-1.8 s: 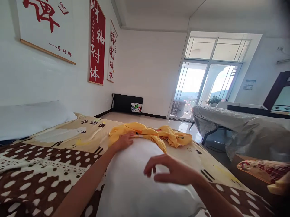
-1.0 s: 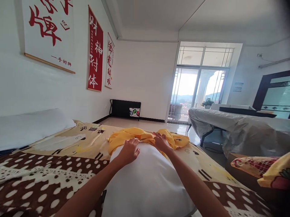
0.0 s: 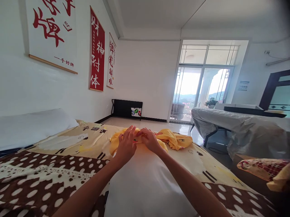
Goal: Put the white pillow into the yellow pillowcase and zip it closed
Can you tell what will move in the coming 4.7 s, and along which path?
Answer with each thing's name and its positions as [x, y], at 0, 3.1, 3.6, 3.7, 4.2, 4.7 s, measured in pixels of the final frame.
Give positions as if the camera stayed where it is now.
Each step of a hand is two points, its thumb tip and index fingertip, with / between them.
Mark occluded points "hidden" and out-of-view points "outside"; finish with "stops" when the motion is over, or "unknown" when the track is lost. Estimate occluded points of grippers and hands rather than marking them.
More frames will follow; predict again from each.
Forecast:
white pillow: [147, 187] [158, 215] [149, 193] [146, 184] [143, 170] [141, 167]
yellow pillowcase: [136, 139] [140, 166] [138, 151] [138, 146] [140, 145] [143, 145]
right hand: [144, 138]/[138, 138] [169, 159]/[168, 160] [165, 154]/[162, 147] [166, 151]/[164, 143] [168, 164]/[166, 158] [190, 163]/[183, 154]

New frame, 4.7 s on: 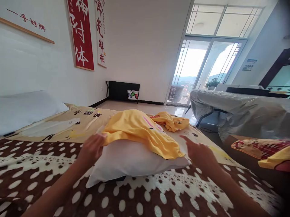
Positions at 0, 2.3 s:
right hand: [189, 147]/[182, 138] [196, 125]/[194, 128]

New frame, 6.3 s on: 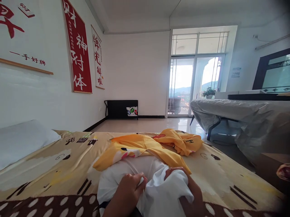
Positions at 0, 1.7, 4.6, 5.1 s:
white pillow: [150, 181] [140, 186] [143, 182] [150, 186]
left hand: [146, 177]/[146, 191] [122, 159]/[120, 169] [152, 182]/[145, 201] [141, 178]/[148, 171]

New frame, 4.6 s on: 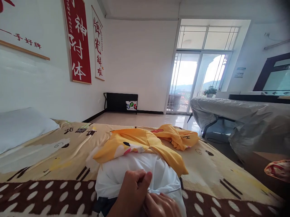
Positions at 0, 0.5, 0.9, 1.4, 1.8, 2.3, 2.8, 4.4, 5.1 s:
white pillow: [140, 172] [148, 176] [145, 190] [141, 188] [140, 188] [137, 189] [140, 193] [148, 197] [154, 187]
yellow pillowcase: [138, 145] [138, 145] [138, 154] [139, 147] [140, 146] [141, 147] [142, 146] [141, 147] [135, 143]
left hand: [150, 172]/[143, 189] [139, 168]/[146, 162] [143, 183]/[147, 192] [136, 160]/[139, 161] [128, 156]/[130, 151] [125, 154]/[125, 152] [129, 156]/[130, 159] [127, 175]/[138, 163] [128, 167]/[133, 160]

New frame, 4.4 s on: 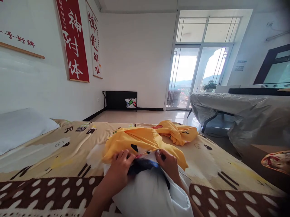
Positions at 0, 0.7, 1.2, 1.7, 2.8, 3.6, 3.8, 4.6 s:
white pillow: [147, 190] [153, 181] [162, 177] [172, 183] [172, 180] [179, 177] [170, 174] [180, 182]
yellow pillowcase: [140, 143] [135, 139] [135, 139] [139, 140] [138, 138] [134, 137] [137, 133] [137, 136]
left hand: [127, 171]/[137, 159] [128, 162]/[132, 156] [124, 159]/[127, 155] [131, 161]/[134, 157] [122, 151]/[124, 143] [117, 153]/[121, 152] [116, 152]/[120, 150] [119, 152]/[120, 152]
right hand: [156, 149]/[159, 159] [185, 156]/[185, 151] [133, 175]/[135, 156] unknown

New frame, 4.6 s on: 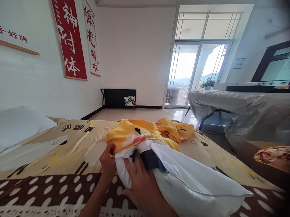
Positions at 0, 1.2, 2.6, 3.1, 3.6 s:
white pillow: [174, 178] [174, 174] [182, 180] [163, 172] [170, 178]
yellow pillowcase: [134, 134] [136, 136] [137, 148] [132, 138] [133, 145]
left hand: [116, 149]/[116, 149] [131, 155]/[133, 154] [150, 176]/[148, 184] [120, 149]/[119, 157] [150, 177]/[149, 187]
right hand: [122, 187]/[124, 158] [126, 186]/[122, 160] [129, 163]/[132, 155] [131, 195]/[126, 178] [142, 175]/[133, 178]

